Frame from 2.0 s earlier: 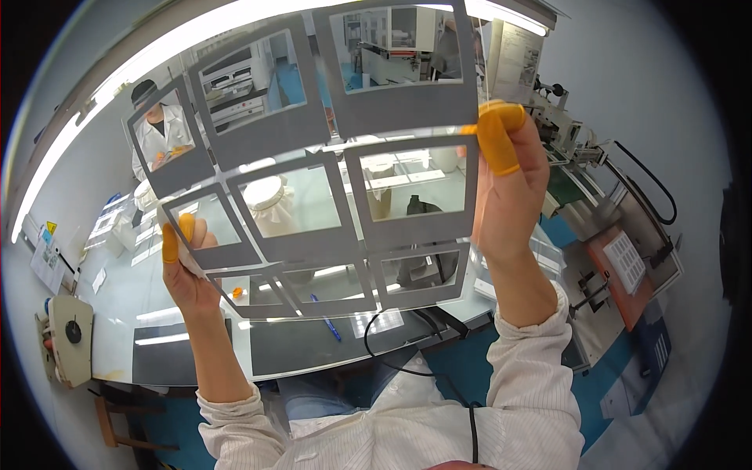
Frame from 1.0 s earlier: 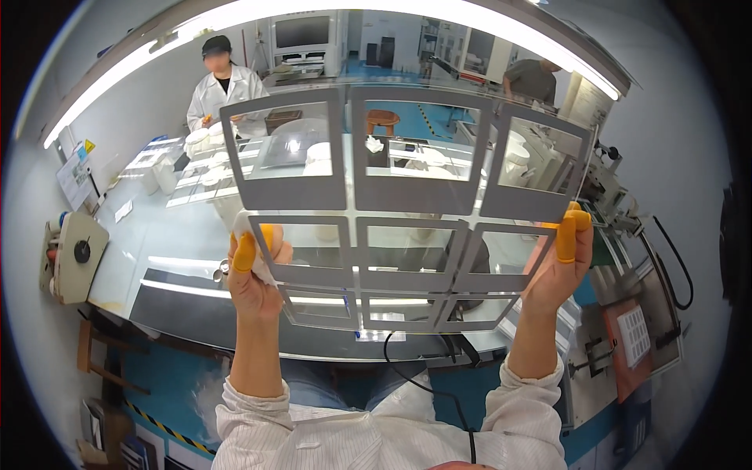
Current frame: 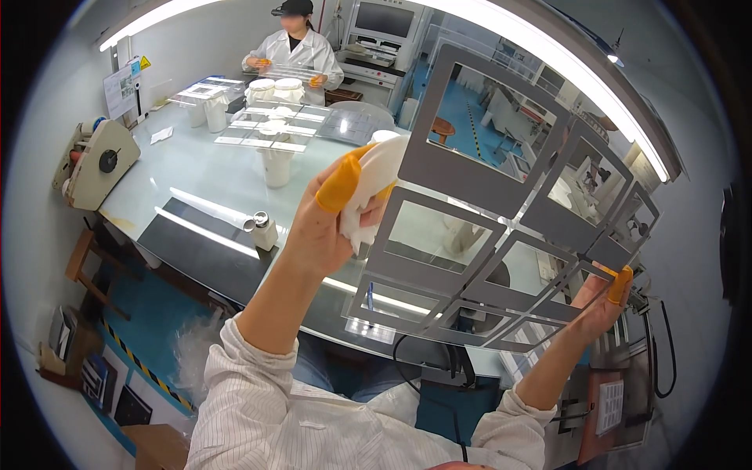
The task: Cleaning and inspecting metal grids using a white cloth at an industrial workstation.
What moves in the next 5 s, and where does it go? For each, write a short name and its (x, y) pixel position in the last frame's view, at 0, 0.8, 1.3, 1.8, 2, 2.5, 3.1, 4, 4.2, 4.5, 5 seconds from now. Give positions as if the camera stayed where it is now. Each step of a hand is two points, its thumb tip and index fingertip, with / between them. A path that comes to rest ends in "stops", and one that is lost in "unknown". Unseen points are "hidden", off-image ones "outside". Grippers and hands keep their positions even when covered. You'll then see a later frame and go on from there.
clear sheet with gray nine-window grid: (523, 264) (514, 267) (488, 201) (375, 147) (394, 146) (385, 156) stops
clear sheet with gray nine-window grid: hidden hidden hidden (540, 357) (540, 357) (540, 357) (538, 356) (539, 360) (517, 377) (511, 378) (457, 337)
white cloth: (374, 186) (377, 148) (389, 210) (395, 243) (368, 196) (337, 225) (246, 241) (263, 224) stops
left hand: (347, 173)/(387, 151) (354, 136)/(372, 118) (450, 324)/(448, 311) (396, 235)/(397, 235) (369, 175)/(372, 187) (343, 205)/(341, 218) (241, 233)/(241, 235) (355, 257)/(360, 249) (470, 348)/(474, 357) (458, 366)/(465, 360) (343, 331)/(353, 316)
right hand: (623, 287)/(625, 268) (626, 285)/(625, 268) (603, 255)/(607, 244) (468, 267)/(476, 251) (463, 316)/(465, 309) (509, 366)/(525, 362) (499, 347)/(512, 359) (535, 369)/(540, 370) (475, 385)/(486, 391) (461, 404)/(473, 401) (511, 370)/(508, 353)

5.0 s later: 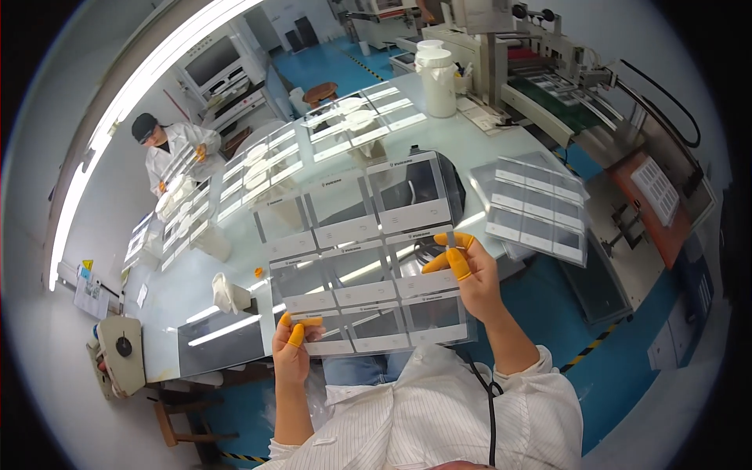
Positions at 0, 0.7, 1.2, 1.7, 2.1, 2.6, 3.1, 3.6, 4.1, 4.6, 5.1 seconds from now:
clear sheet with gray nine-window grid: (364, 268) (278, 345) (300, 349) (301, 349) (293, 329) (277, 330) (302, 339) (294, 340) (267, 201) (256, 181) (297, 187)
clear protective film: hidden hidden hidden hidden hidden (285, 316) (304, 330) (304, 341) (330, 382) (313, 410) hidden
left hand: (298, 328)/(300, 311) (264, 270)/(249, 258) (291, 285)/(279, 279) (298, 287)/(285, 288) (296, 274)/(284, 268) (274, 260)/(269, 263) (302, 314)/(294, 308) (323, 336)/(312, 344) (352, 454)/(343, 455) (360, 450)/(354, 447) (286, 389)/(290, 384)
right hand: (455, 255)/(443, 240) (350, 320)/(338, 311) (366, 327)/(355, 318) (366, 331)/(357, 318) (363, 324)/(358, 314) (339, 316)/(334, 311) (350, 310)/(343, 304) (307, 250)/(304, 249) (314, 87)/(309, 89) (309, 57)/(299, 65) (344, 68)/(333, 70)

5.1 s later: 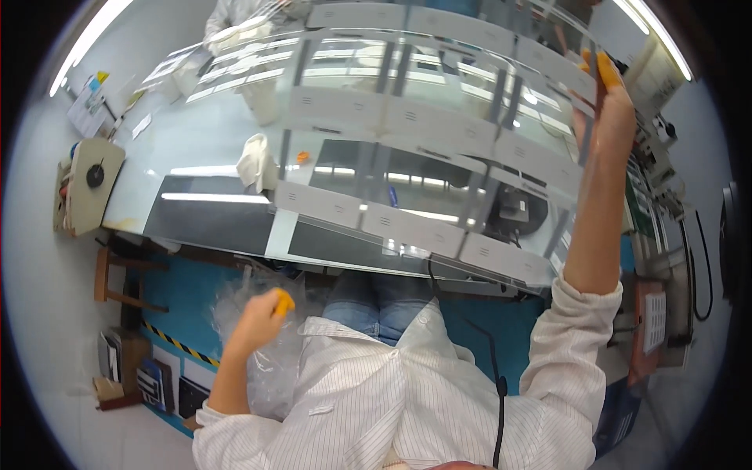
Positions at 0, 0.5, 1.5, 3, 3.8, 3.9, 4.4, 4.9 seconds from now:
clear sheet with gray nine-window grid: (441, 100) (478, 132) (474, 181) (410, 224) (409, 198) (417, 166) (448, 28) hidden
clear protective film: hidden hidden hidden hidden (399, 169) (400, 164) (275, 233) (263, 322)
left hand: (279, 310)/(285, 304) (283, 214)/(308, 195) (334, 253)/(343, 240) (387, 145)/(370, 94) (388, 99)/(402, 87) (415, 163)/(419, 144) (283, 282)/(285, 305) (272, 327)/(271, 337)
right hand: (603, 64)/(588, 52) (611, 99)/(602, 81) (637, 151)/(621, 131) (554, 181)/(580, 178) (524, 151)/(536, 148) (530, 142)/(539, 135) (635, 46)/(627, 20) unknown

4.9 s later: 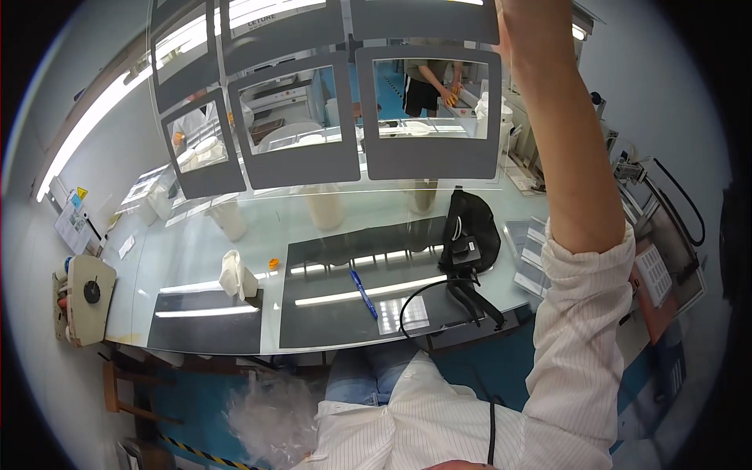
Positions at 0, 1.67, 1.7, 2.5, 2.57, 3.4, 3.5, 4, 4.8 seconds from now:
clear sheet with gray nine-window grid: (288, 35) (346, 130) (345, 132) (318, 61) (318, 49) (206, 79) (207, 78) (215, 81) (210, 86)
white cloth: (236, 275) (232, 274) (231, 275) (235, 273) (236, 272) (375, 138) (386, 143) (406, 187) (403, 207)
left hand: (286, 420)/(287, 429) (225, 251)/(225, 256) (222, 252)/(223, 257) (234, 285)/(235, 274) (233, 285)/(234, 273) (371, 226)/(373, 170) (376, 230)/(378, 176) (388, 249)/(407, 205) (380, 232)/(395, 188)
right hand: outside (476, 62)/(461, 32) (472, 64)/(459, 33) (486, 13)/(473, 2) (489, 3)/outside outside outside outside outside

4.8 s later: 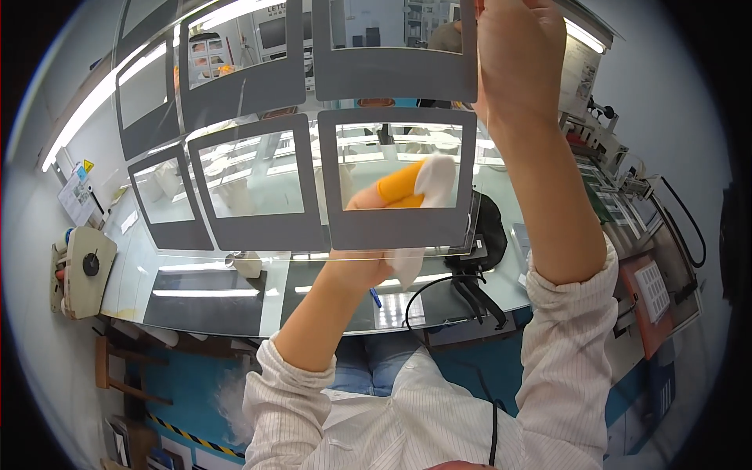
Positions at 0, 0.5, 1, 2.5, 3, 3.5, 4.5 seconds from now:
clear sheet with gray nine-window grid: (247, 47) (252, 51) (333, 31) (490, 54) (495, 51) (536, 39) (503, 57)
white cloth: (432, 188) (415, 279) (390, 273) (281, 237) (266, 239) (269, 207) (237, 169)
left hand: (406, 212)/(422, 170) (398, 266)/(414, 249) (375, 260)/(394, 237) (252, 197)/(286, 158) (257, 207)/(265, 173) (280, 219)/(248, 193) (248, 195)/(229, 166)
right hand: outside outside (556, 15)/(537, 7) (601, 64)/(581, 63) (609, 65)/(590, 64) (621, 56)/(602, 56) (618, 59)/(603, 63)

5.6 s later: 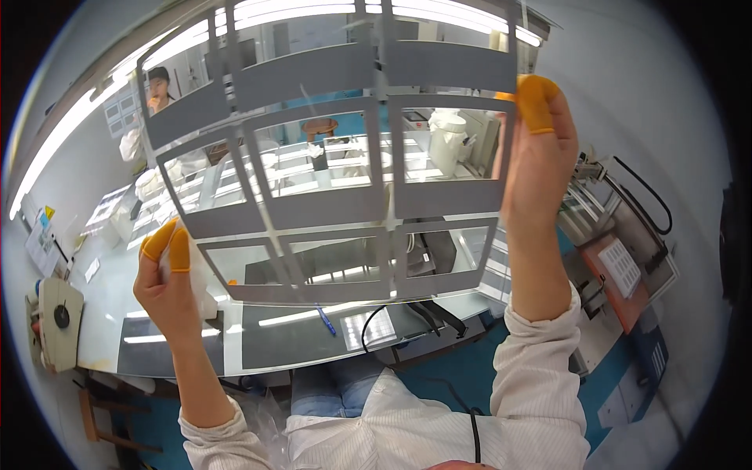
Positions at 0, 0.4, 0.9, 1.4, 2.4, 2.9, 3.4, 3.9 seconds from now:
clear sheet with gray nine-window grid: (311, 159) (298, 216) (295, 250) (344, 239) (370, 194) (263, 198) (258, 160) (277, 177)
white cloth: (197, 276) (211, 297) (216, 318) (218, 330) (202, 323) (231, 267) (254, 230) (240, 224)
left hand: (179, 239)/(174, 226) (202, 268)/(197, 263) (206, 295)/(202, 291) (218, 313)/(207, 307) (219, 315)/(201, 308) (310, 285)/(298, 295) (243, 203)/(257, 212) (246, 199)/(247, 209)
right hand: (533, 95)/(524, 76) (477, 156)/(477, 137) (466, 192)/(469, 178) (493, 172)/(491, 154) (486, 147)/(488, 126) (338, 150)/(341, 145) (412, 287)/(406, 280) (450, 315)/(448, 308)

